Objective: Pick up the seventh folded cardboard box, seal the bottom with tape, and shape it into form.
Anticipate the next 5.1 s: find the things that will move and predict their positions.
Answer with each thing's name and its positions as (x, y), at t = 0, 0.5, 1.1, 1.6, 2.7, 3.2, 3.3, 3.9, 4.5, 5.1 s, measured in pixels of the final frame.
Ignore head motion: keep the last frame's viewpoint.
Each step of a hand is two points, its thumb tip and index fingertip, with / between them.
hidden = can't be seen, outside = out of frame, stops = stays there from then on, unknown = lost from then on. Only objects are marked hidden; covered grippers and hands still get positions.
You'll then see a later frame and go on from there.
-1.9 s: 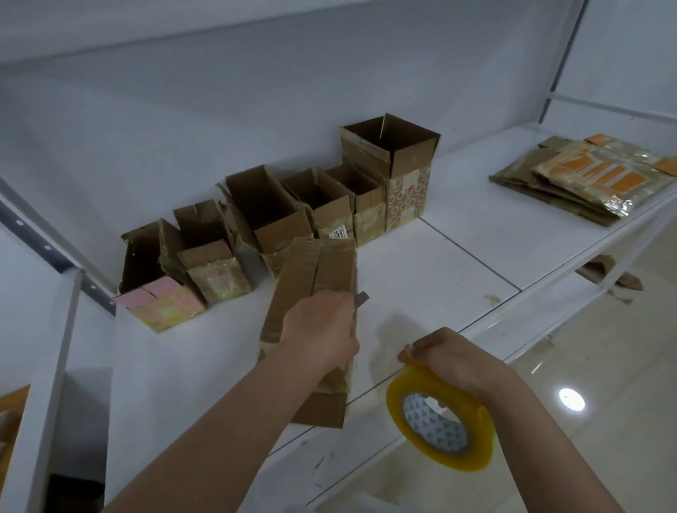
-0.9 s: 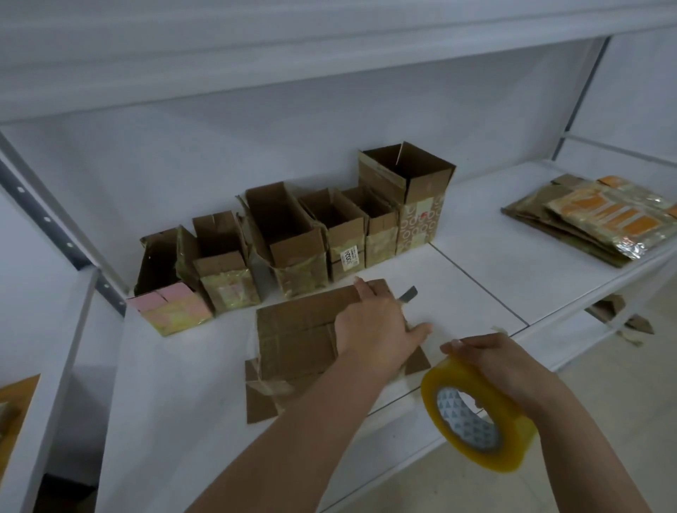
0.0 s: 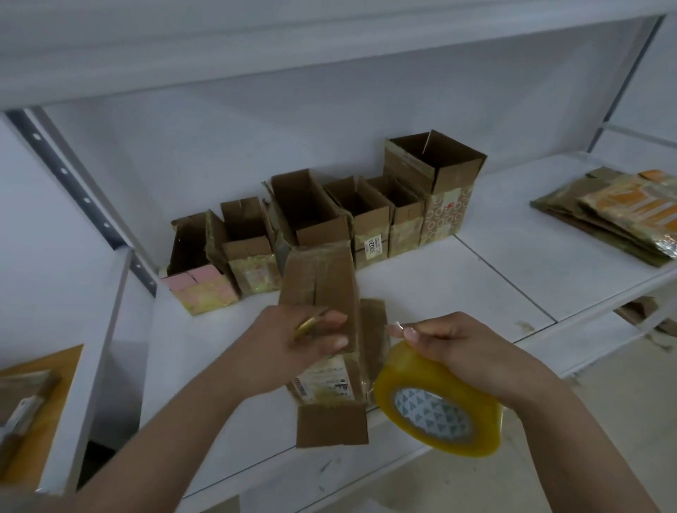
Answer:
yellow packing tape roll: (437, 404) (423, 394) (440, 380) (443, 375) (420, 402) (420, 400) (418, 401) (445, 415) (454, 405) (460, 425)
yellow utility knife: (309, 324) (351, 318) (248, 320) (192, 340) (268, 374) (342, 287) (364, 298) (357, 303) (364, 309) (369, 315)
left hand: (348, 339)/(352, 316) (396, 329)/(380, 346) (285, 313)/(274, 342) (230, 327)/(226, 361) (279, 362)/(281, 399) (353, 284)/(357, 319) (370, 298)/(372, 332) (360, 301)/(357, 328) (381, 336)/(361, 357) (381, 329)/(366, 332)
right hand: (401, 326)/(382, 329) (408, 366)/(404, 309) (457, 348)/(414, 326) (373, 316)/(398, 312) (361, 343)/(383, 347) (368, 339)/(378, 346) (381, 358)/(381, 349) (401, 353)/(390, 366) (407, 346)/(400, 361) (415, 361)/(417, 378)

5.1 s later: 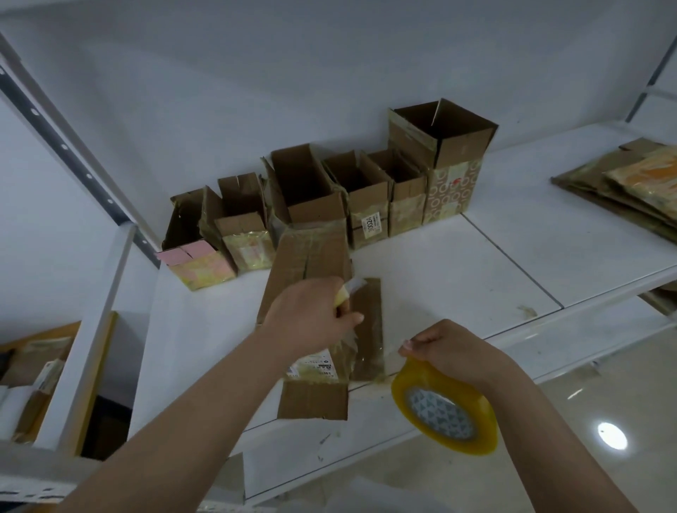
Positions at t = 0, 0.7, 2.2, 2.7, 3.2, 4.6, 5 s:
brown cardboard box with white labels: (311, 323) (301, 314) (301, 314) (305, 318) (309, 314) (314, 321) (315, 327)
yellow packing tape roll: (443, 408) (438, 351) (411, 307) stops
yellow utility knife: (346, 293) (375, 275) hidden (204, 374) stops
left hand: (362, 308)/(345, 311) (406, 291)/(389, 300) (220, 322)/(215, 317) (288, 339)/(272, 300) (282, 340)/(253, 306) (288, 303)/(280, 265) (294, 338)/(282, 309)
right hand: (398, 342)/(401, 359) (411, 281)/(395, 290) (368, 287)/(372, 271) (300, 337)/(318, 296) (315, 335)/(329, 299) (347, 314)/(350, 264) (344, 331)/(354, 288)

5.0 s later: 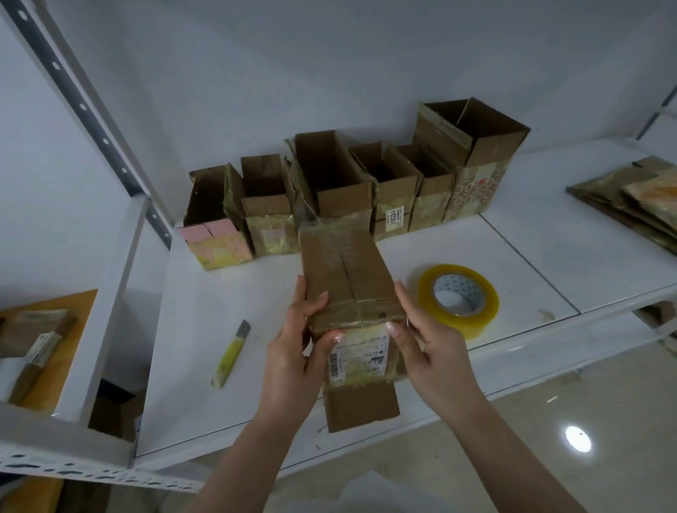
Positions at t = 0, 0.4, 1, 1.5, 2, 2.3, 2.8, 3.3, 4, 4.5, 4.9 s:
brown cardboard box with white labels: (352, 315) (355, 312) (358, 312) (344, 316) (332, 318) (340, 318) (342, 324) (355, 281) (346, 304) stops
left hand: (337, 324)/(324, 294) (312, 304)/(309, 278) (325, 291)/(319, 267) (315, 301)/(315, 286) (301, 329)/(296, 312) (365, 279)/(300, 238) (365, 336)/(366, 240) (315, 264)/(303, 233) (342, 320)/(316, 296) (336, 331)/(305, 302) (345, 325)/(311, 290)
right hand: (386, 321)/(397, 278) (416, 292)/(400, 256) (407, 274)/(404, 246) (397, 295)/(391, 270) (381, 323)/(382, 286) (402, 302)/(401, 277) (400, 311)/(418, 210) (367, 309)/(417, 212) (373, 308)/(371, 292) (367, 322)/(389, 291) (355, 325)/(382, 286)

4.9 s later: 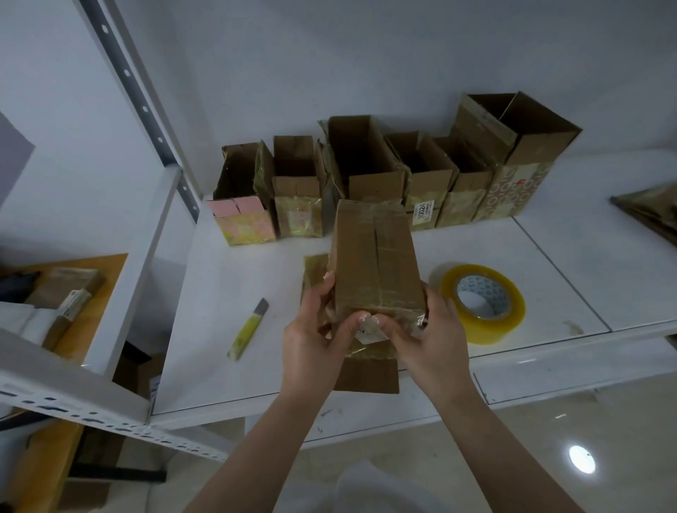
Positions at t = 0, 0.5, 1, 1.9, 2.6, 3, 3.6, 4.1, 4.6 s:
brown cardboard box with white labels: (372, 291) (378, 282) (389, 282) (387, 278) (402, 295) (405, 233) (376, 281) (359, 274) (448, 218)
left hand: (365, 313)/(333, 274) (347, 265)/(338, 225) (366, 267)/(351, 218) (356, 260)/(362, 235) (362, 324)/(346, 286) (324, 238)/(343, 225) (335, 271)/(347, 267) (332, 269)/(322, 277) (374, 230)/(378, 230)
right hand: (375, 314)/(405, 279) (399, 284)/(406, 279) (400, 284)/(409, 275) (437, 261)/(433, 239) (471, 305)/(436, 278) (464, 254)/(439, 238) (422, 241)/(406, 257) (355, 310)/(405, 261) (495, 265)/(538, 301)

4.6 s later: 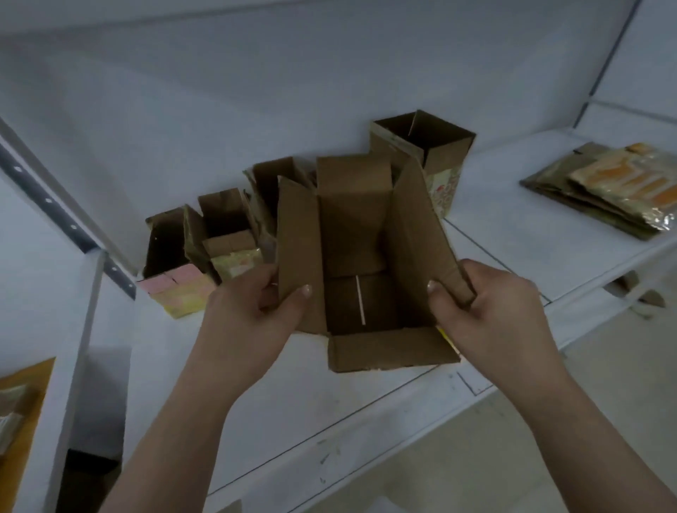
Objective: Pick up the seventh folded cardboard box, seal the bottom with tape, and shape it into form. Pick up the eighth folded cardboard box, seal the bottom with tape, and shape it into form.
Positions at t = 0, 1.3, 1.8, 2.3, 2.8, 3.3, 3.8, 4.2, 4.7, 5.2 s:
brown cardboard box with white labels: (365, 264) (594, 184) (532, 139) (474, 163) (462, 160) (457, 153) stops
orange printed cardboard box: (629, 183) (629, 183) (629, 183) (629, 183) (629, 183) (629, 183) (629, 183) (635, 187) (618, 197) (637, 160)
left hand: (308, 281)/(311, 282) (574, 172)/(555, 184) (535, 107)/(522, 125) (459, 144)/(454, 137) (450, 143)/(450, 142) (557, 134)/(549, 130) (621, 172)/(612, 174) (652, 187)/(625, 176) (640, 206)/(589, 198) (649, 140)/(608, 153)
right hand: (429, 284)/(470, 313) (648, 178)/(673, 192) (570, 125)/(581, 133) (508, 142)/(515, 150) (492, 145)/(503, 155) (568, 150)/(567, 151) outside outside outside outside

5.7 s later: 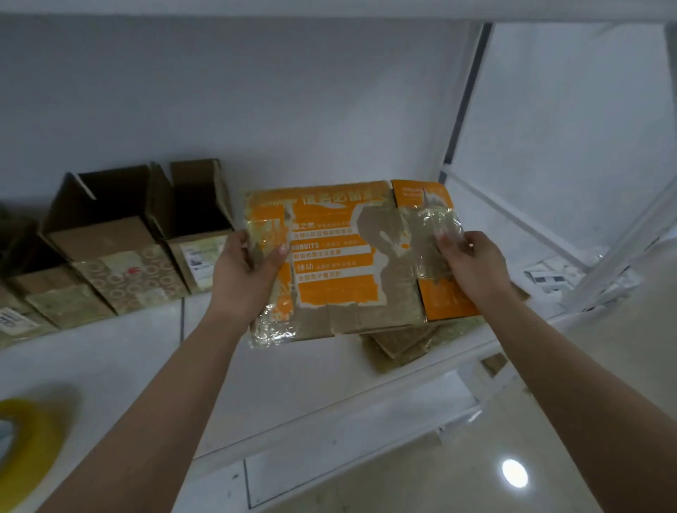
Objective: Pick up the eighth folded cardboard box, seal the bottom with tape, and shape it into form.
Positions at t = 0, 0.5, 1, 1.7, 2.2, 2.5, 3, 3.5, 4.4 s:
orange printed cardboard box: (354, 259) (81, 311) outside outside outside outside outside outside outside
left hand: (285, 243)/(263, 234) (14, 296)/outside outside outside outside outside outside outside outside
right hand: (440, 230)/(453, 240) (247, 281)/(267, 298) outside outside outside outside outside outside outside

